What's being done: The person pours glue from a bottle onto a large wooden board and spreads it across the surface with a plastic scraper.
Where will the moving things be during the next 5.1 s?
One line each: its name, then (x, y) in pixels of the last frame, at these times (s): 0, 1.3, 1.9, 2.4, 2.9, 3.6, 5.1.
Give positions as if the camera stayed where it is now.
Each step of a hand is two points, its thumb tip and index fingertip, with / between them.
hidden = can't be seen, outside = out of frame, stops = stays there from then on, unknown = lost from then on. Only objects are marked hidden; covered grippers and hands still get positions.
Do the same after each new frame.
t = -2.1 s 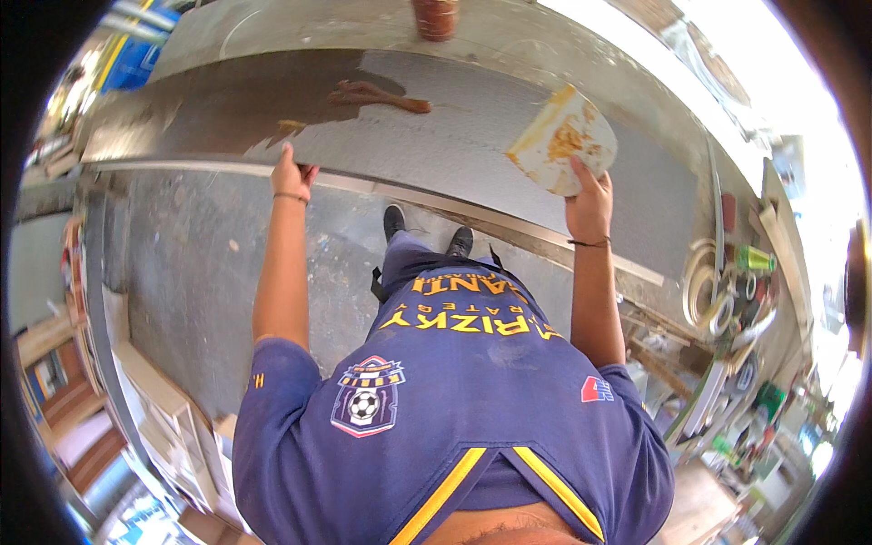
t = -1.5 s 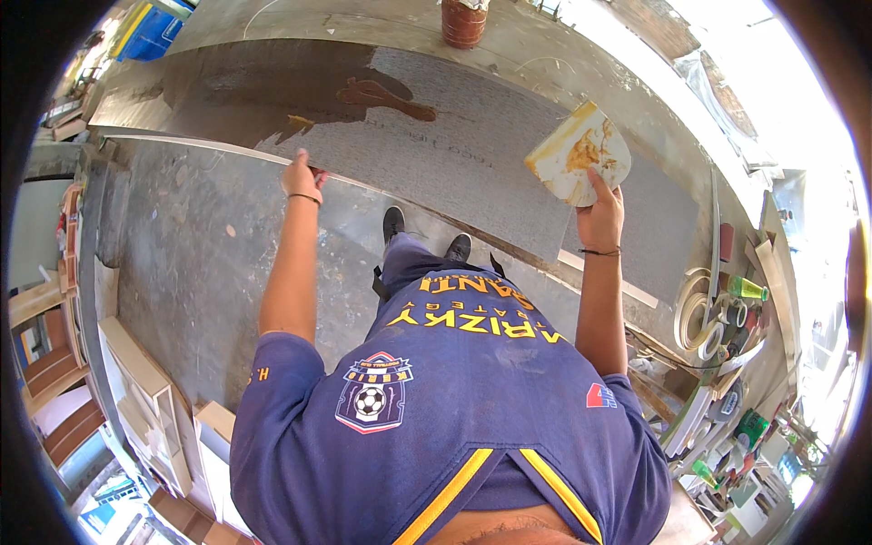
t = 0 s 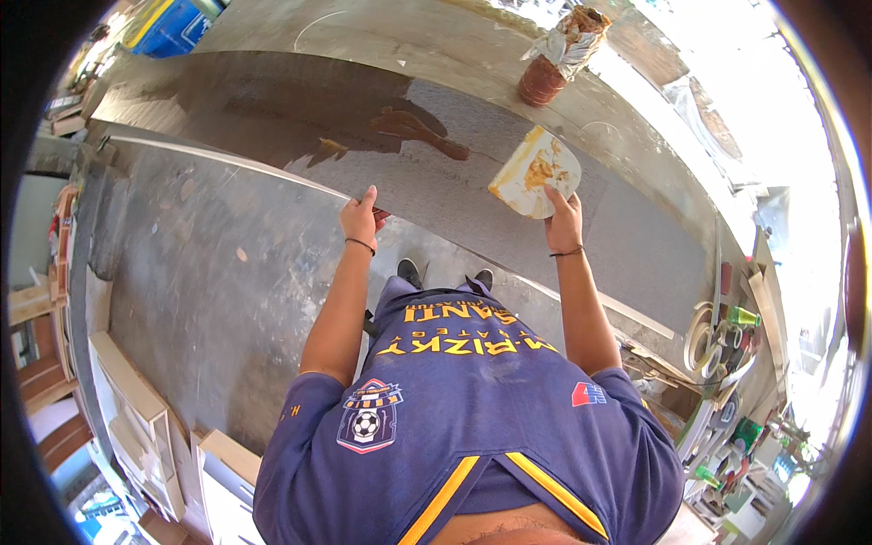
white plastic scraper: (535, 173) (428, 164) (420, 101) (444, 34) (465, 107) (461, 156) (534, 189)
long grey-brown laminate sheet: (357, 136) (327, 130) (324, 122) (314, 117) (330, 122) (321, 118) (335, 121)
left hand: (372, 187)/(372, 200) (387, 203)/(383, 222) (397, 205)/(391, 230) (396, 206)/(389, 229) (394, 208)/(388, 229) (394, 203)/(391, 224) (325, 179)/(327, 196)
right hand: (550, 185)/(547, 175) (455, 159)/(451, 145) (434, 103)/(444, 81) (455, 46)/(476, 27) (480, 106)/(490, 89) (476, 147)/(493, 124) (536, 185)/(554, 181)

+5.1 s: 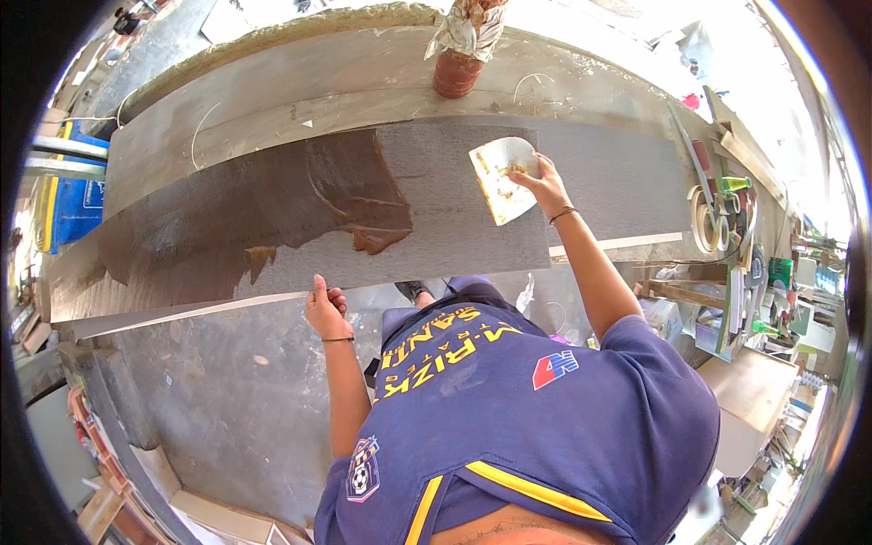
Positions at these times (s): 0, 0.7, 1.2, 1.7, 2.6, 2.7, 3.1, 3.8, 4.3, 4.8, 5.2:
white plastic scraper: (505, 178) (399, 194) (420, 152) (423, 145) (325, 200) (315, 173) (303, 122) (343, 104) (388, 128) (425, 155) (395, 96)
long grey-brown laminate sheet: (289, 218) (245, 225) (233, 233) (237, 226) (233, 239) (234, 237) (225, 234) (241, 228) (246, 226) stops
left hand: (314, 276)/(326, 290) (278, 286)/(285, 299) (286, 284)/(292, 292) (296, 277)/(298, 281) (362, 271)/(366, 281) (363, 270)/(367, 281) (363, 269)/(367, 284) (360, 270)/(364, 285) stops
right hand: (506, 176)/(517, 159) (412, 196)/(427, 169) (422, 146)/(424, 113) (426, 136)/(426, 125) (337, 190)/(331, 164) (328, 166)/(324, 141) (314, 114)/(315, 91) (356, 101)/(360, 79) (402, 122)/(402, 102) (435, 145)/(431, 123) (410, 94)/(407, 82)

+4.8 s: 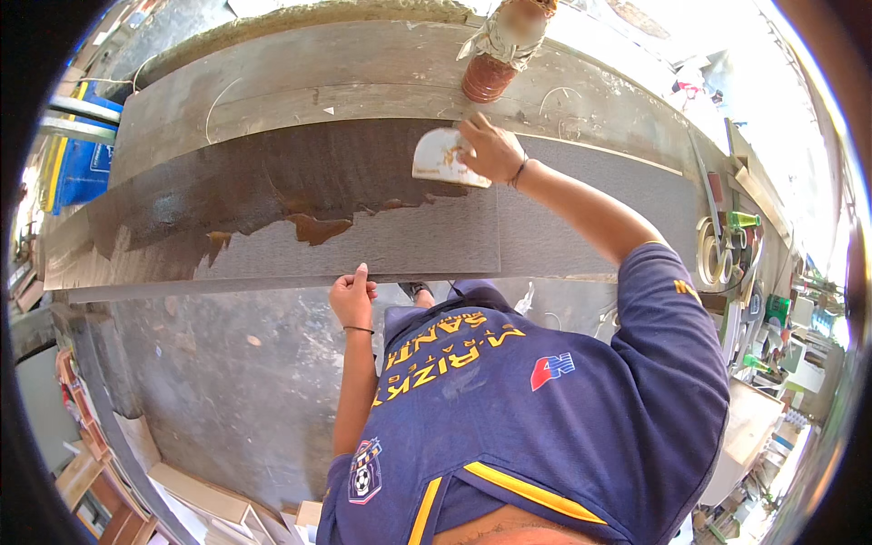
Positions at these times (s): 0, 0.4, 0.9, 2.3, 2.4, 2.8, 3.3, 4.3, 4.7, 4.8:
white plastic scraper: (447, 157) (425, 92) (428, 180) (298, 161) (271, 171) (225, 239) (213, 347) (249, 269) (261, 223) (236, 250)
long grey-brown laminate sheet: (262, 203) (260, 201) (231, 217) (218, 226) (217, 224) (215, 233) (211, 230) (209, 222) (216, 226) (216, 227)
left hand: (362, 265)/(364, 280) (361, 263)/(363, 277) (369, 258)/(373, 272) (359, 265)/(375, 275) (361, 266)/(376, 274) (375, 271)/(388, 280) (372, 262)/(388, 269) (374, 257)/(387, 271) (379, 255)/(394, 267) (380, 255)/(395, 267)
right hand: (458, 147)/(458, 125) (441, 93)/(439, 79) (439, 173)/(445, 137) (280, 167)/(290, 156) (258, 181)/(266, 171) (224, 246)/(224, 237) (234, 332)/(222, 328) (261, 281)/(243, 269) (256, 235)/(261, 221) (239, 264)/(243, 252)

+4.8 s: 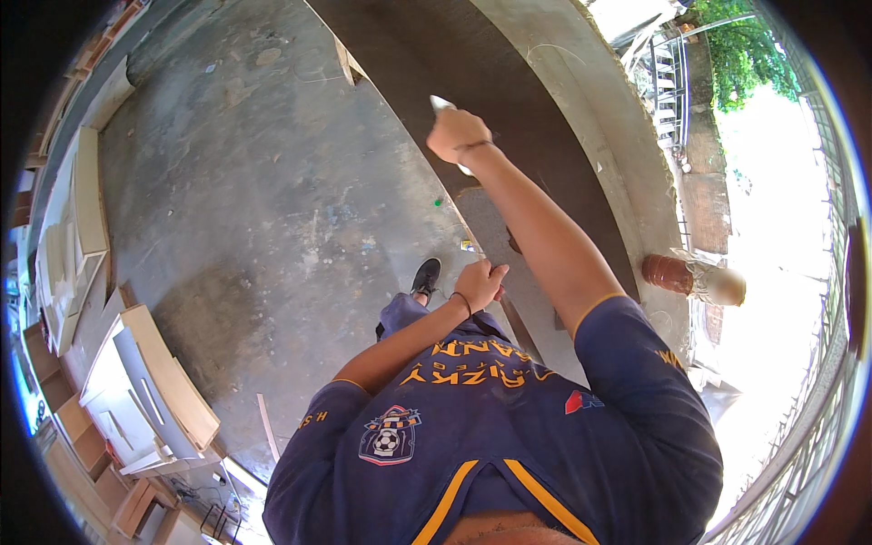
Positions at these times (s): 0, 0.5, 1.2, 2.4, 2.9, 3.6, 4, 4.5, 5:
white plastic scraper: (448, 125) (462, 142) (496, 182) (555, 251) (473, 300) (583, 252) (557, 243) (497, 317) (573, 320)
long grey-brown laminate sheet: (447, 89) (450, 85) (460, 112) (502, 176) (494, 143) (510, 186) (503, 195) (516, 197) (523, 203)
left hand: (505, 267)/(496, 283) (502, 263)/(493, 281) (503, 274)/(494, 285) (534, 336)/(525, 346) (524, 320)/(511, 325) (534, 340)/(527, 348) (535, 342)/(528, 350) (539, 341)/(531, 349) (544, 342)/(538, 340)
right hand: (439, 134)/(444, 132) (480, 173)/(473, 151) (513, 219)/(504, 195) (560, 286)/(549, 265) (498, 312)/(487, 295) (590, 276)/(585, 254) (572, 266)/(561, 247) (525, 333)/(503, 316) (595, 327)/(578, 316)

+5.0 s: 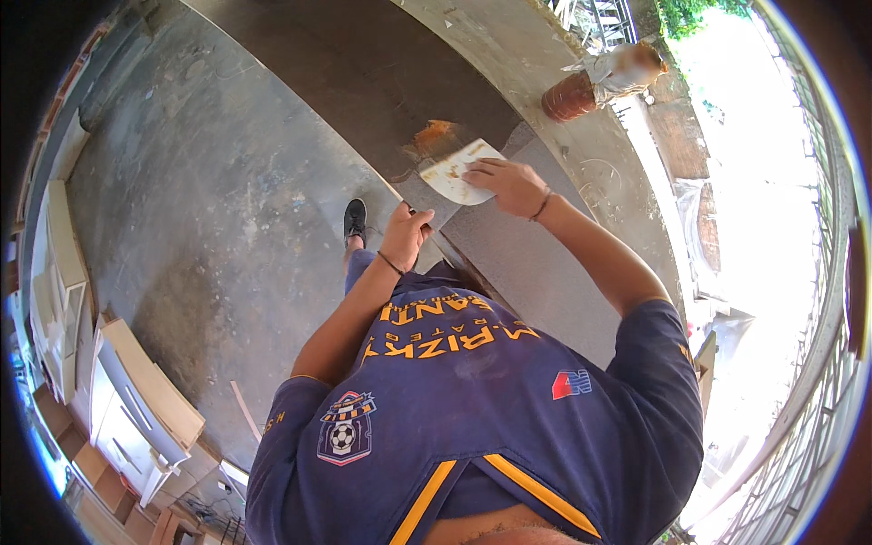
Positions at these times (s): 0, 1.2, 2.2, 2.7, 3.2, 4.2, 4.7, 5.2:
white plastic scraper: (462, 173) (478, 164) (488, 135) (520, 141) (550, 179) (484, 103) (465, 156) (475, 217)
long grey-brown laminate sheet: (347, 61) (348, 63) (347, 63) (350, 54) (361, 45) (354, 60) (357, 70) (374, 72)
left hand: (433, 207)/(427, 207) (405, 197)/(417, 176) (405, 193)/(414, 173) (396, 194)/(406, 172) (403, 184)/(413, 168) (422, 194)/(431, 169) (417, 181)/(431, 163) (394, 172)/(424, 162)
right hand: (497, 178)/(465, 166) (524, 167)/(490, 162) (532, 139)/(497, 131) (557, 140)/(526, 137) (585, 174)/(561, 172) (502, 122)/(490, 109) (494, 163)/(472, 151) (520, 213)/(494, 199)

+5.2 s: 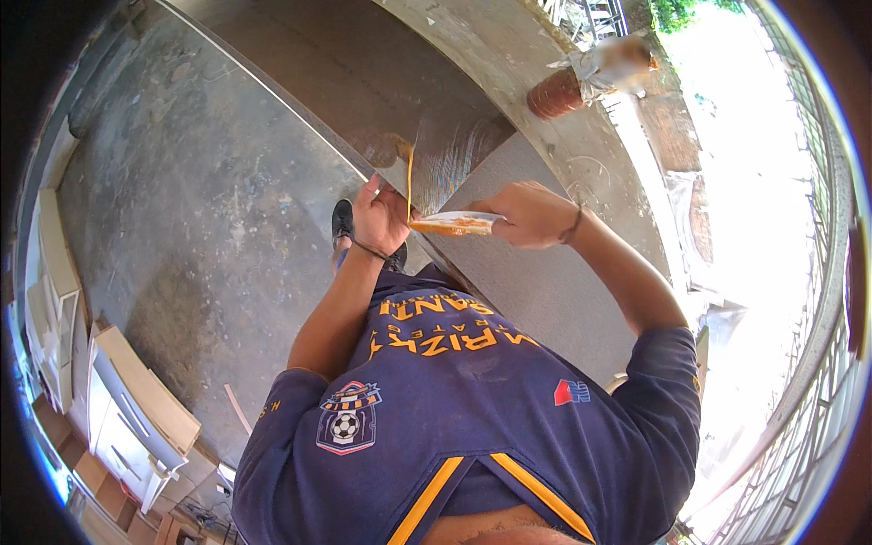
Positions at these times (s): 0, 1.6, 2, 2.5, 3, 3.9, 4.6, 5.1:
white plastic scraper: (456, 222) (431, 174) (440, 206) (584, 177) (553, 207) (409, 75) (409, 132) (418, 164)
long grey-brown laminate sheet: (352, 75) (343, 66) (343, 56) (325, 45) (346, 55) (303, 24) (311, 31) (318, 28)
left hand: (375, 177)/(405, 165) (392, 164)/(430, 159) (390, 161)/(430, 157) (332, 140)/(348, 138) (303, 118)/(316, 119) (296, 97)/(307, 100) stops
right hand: (502, 218)/(476, 203) (472, 181)/(447, 160) (492, 216)/(465, 192) (609, 212)/(603, 186) (565, 234)/(565, 214) (398, 96)/(405, 96) (403, 162)/(409, 159) (436, 201)/(422, 175)

